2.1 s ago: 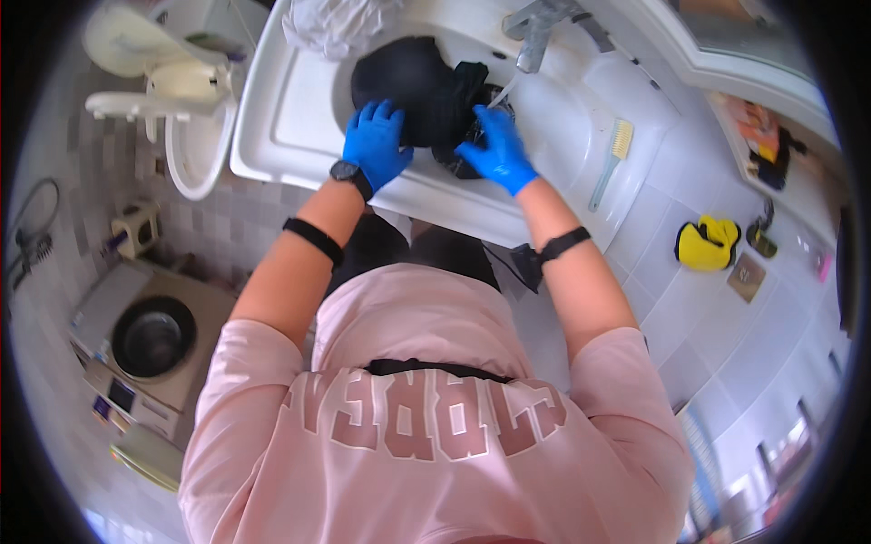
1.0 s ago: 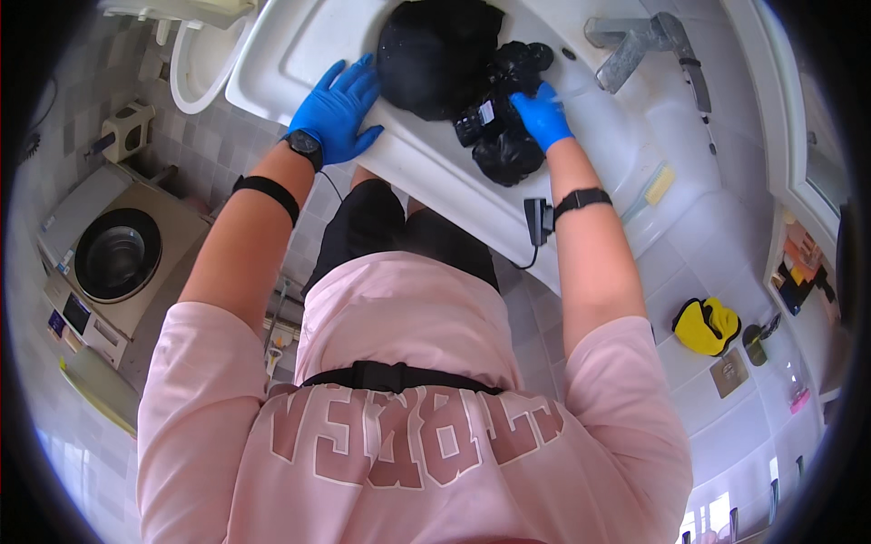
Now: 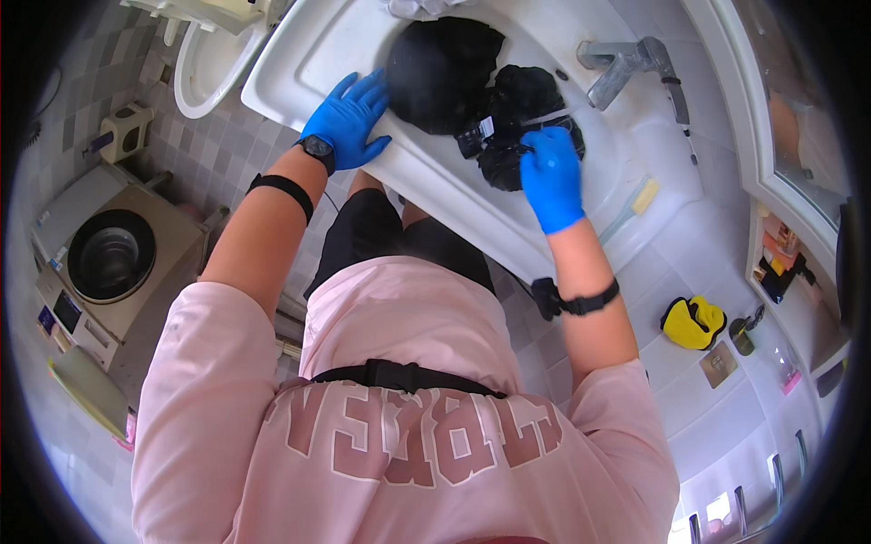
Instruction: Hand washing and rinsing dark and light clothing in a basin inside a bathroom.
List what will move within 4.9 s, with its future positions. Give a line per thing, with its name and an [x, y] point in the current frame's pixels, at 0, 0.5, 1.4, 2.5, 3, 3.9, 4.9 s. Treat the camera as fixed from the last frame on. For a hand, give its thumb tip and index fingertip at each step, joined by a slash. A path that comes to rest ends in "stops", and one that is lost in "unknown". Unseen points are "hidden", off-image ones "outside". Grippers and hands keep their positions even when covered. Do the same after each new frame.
black garment with white tag: [517, 144] [524, 138] [531, 147] [541, 149] [559, 162] [554, 164] [540, 159]
right hand: [530, 151]/[526, 141] [494, 140]/[498, 109] [496, 169]/[515, 142] [491, 142]/[514, 135] [582, 190]/[594, 170] [596, 185]/[601, 168] [560, 168]/[570, 160]

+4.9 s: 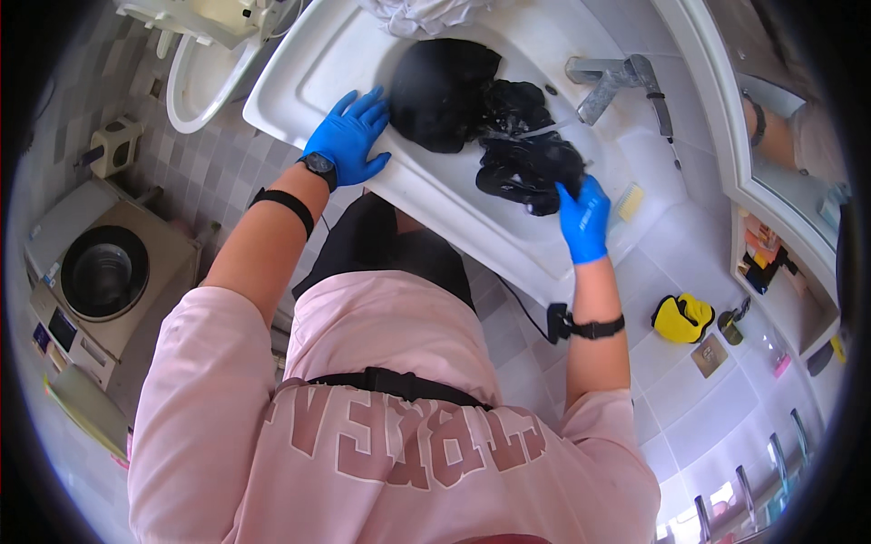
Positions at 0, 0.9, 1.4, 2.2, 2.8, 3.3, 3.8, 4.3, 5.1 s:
black garment with white tag: [532, 171] [524, 168] [519, 154] [502, 155] [504, 154] [514, 153] [523, 159] [515, 165] [548, 164]
right hand: [551, 179]/[560, 171] [535, 160]/[540, 148] [548, 183]/[568, 163] [543, 177]/[550, 159] [514, 163]/[523, 142] [536, 178]/[556, 154] [545, 171]/[560, 156] [542, 182]/[559, 159] [577, 190]/[590, 182]

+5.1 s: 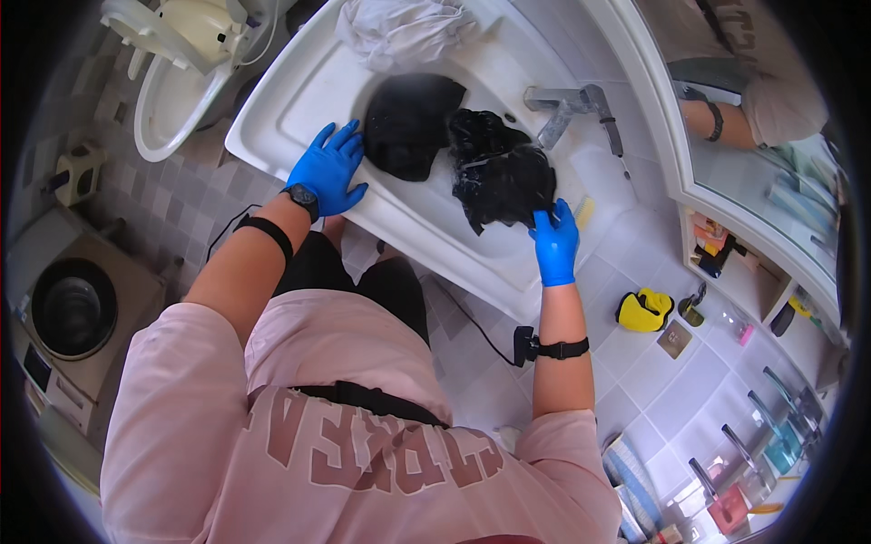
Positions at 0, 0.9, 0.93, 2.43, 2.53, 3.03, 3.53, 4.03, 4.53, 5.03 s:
black garment with white tag: [506, 185] [479, 167] [480, 167] [483, 188] [488, 192] [540, 217] [553, 221] [540, 216] [508, 213] [498, 203]
right hand: [535, 206]/[546, 198] [503, 201]/[528, 185] [499, 206]/[532, 186] [492, 190]/[513, 174] [509, 204]/[527, 185] [574, 240]/[585, 217] [594, 243]/[600, 222] [592, 236]/[587, 210] [532, 214]/[525, 193] [510, 186]/[518, 177]

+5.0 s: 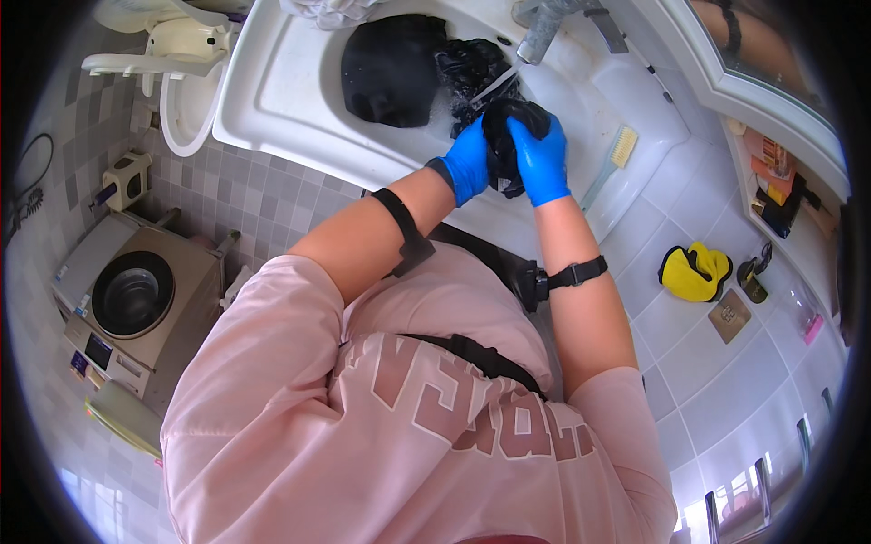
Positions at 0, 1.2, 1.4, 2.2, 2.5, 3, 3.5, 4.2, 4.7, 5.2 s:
black garment with white tag: [509, 140] [499, 124] [515, 121] [498, 122] [497, 124] [494, 123] [499, 118] [498, 121] [502, 136] [502, 122]
left hand: [496, 109]/[518, 110] [438, 113]/[432, 121] [436, 124]/[431, 132] [387, 135]/[383, 134] [349, 132]/[339, 104] [355, 149]/[347, 109] stops
right hand: [516, 119]/[530, 108] [503, 113]/[528, 89] [529, 154]/[563, 120] [519, 120]/[526, 113] [494, 153]/[504, 102] [498, 115]/[519, 97] [496, 133]/[512, 96] [503, 158]/[513, 109] [511, 129]/[537, 116] [489, 129]/[508, 90]

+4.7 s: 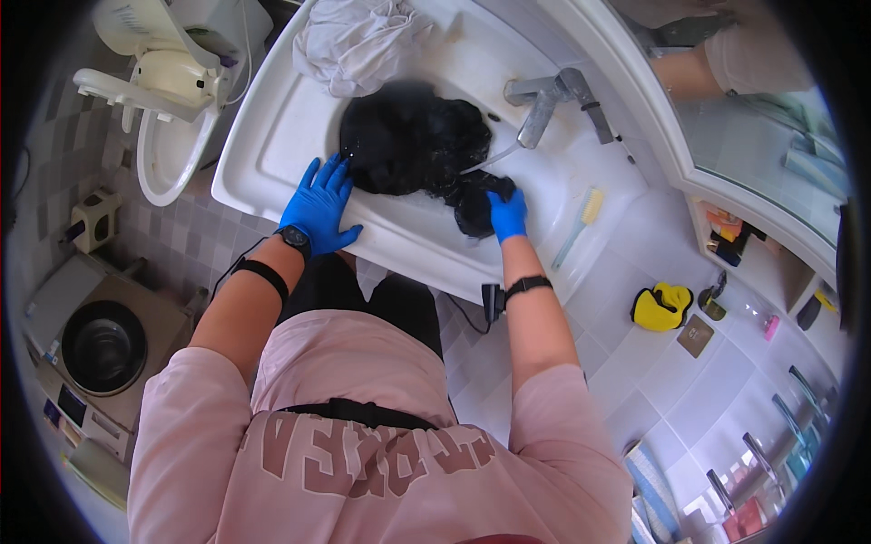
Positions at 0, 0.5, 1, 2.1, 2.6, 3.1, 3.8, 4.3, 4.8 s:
black garment with white tag: [479, 201] [479, 188] [485, 205] [474, 192] [474, 196] [470, 189] [483, 192] [476, 178] [528, 223]
left hand: [356, 224]/[347, 176] [354, 222]/[343, 173] [353, 224]/[341, 175] [340, 211]/[340, 176] unknown
right hand: [488, 194]/[510, 180] [467, 195]/[486, 157] [494, 210]/[503, 208] [494, 219]/[507, 208] [468, 218]/[489, 184] [461, 219]/[472, 175] [506, 199]/[516, 183] [470, 199]/[478, 162] [567, 219]/[571, 200]

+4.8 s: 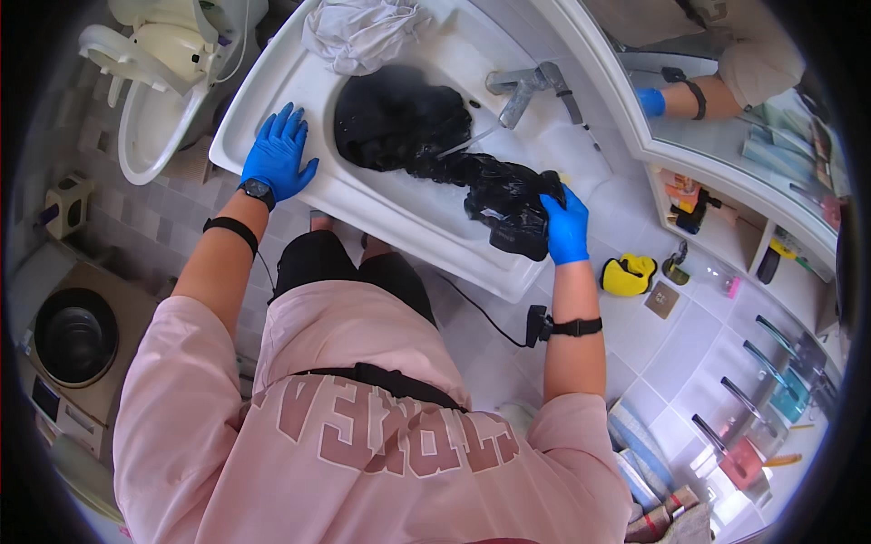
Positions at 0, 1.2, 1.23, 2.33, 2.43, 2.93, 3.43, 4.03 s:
black garment with white tag: [508, 200] [452, 174] [452, 175] [489, 182] [501, 185] [508, 194] [469, 156] [447, 168]
right hand: [543, 196]/[546, 180] [452, 175]/[462, 145] [452, 176]/[463, 149] [500, 194]/[505, 170] [514, 200]/[519, 175] [533, 218]/[529, 185] [466, 178]/[486, 152] [441, 145]/[471, 137]

